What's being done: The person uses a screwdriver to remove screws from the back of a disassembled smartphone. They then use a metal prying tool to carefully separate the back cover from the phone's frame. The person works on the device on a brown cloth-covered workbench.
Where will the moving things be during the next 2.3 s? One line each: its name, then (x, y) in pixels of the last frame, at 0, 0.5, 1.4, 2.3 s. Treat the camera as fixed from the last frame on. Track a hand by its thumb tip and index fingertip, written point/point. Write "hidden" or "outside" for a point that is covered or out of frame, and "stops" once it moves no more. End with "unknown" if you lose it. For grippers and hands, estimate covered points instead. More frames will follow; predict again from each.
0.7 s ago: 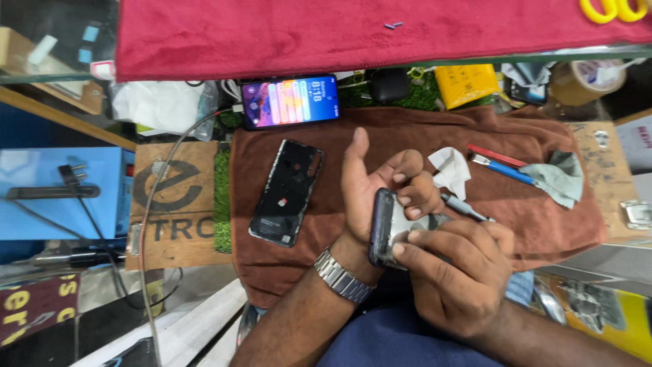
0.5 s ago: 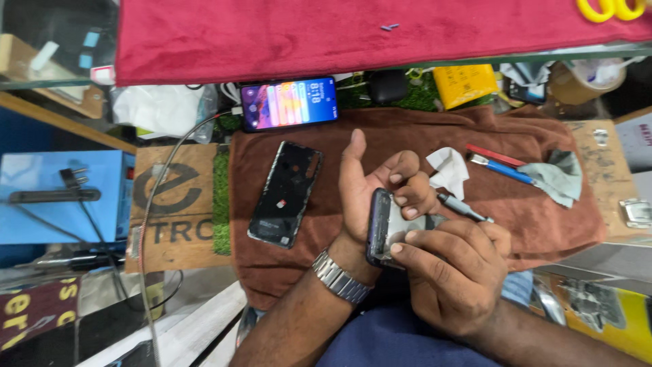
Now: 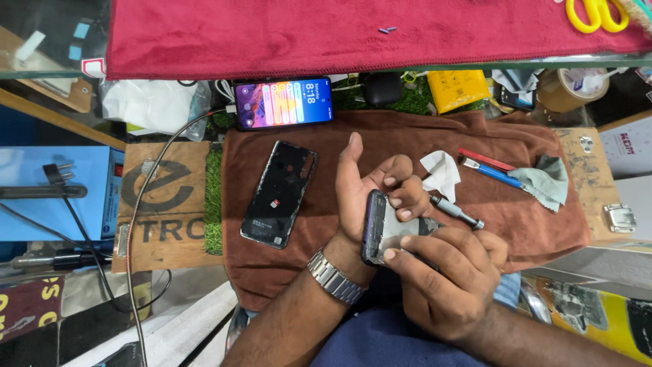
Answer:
disassembled smartphone body: (397, 231) (400, 233) (432, 258) (387, 245)
metal precision screwdriver: (455, 212) (455, 212) (489, 192) (462, 211)
left hand: (348, 134)/(384, 185) (354, 135)/(390, 188) (434, 162)/(463, 178) (341, 135)/(383, 182)
right hand: (403, 261)/(392, 250) (401, 254)/(400, 246) (488, 214)/(493, 189) (410, 252)/(402, 234)

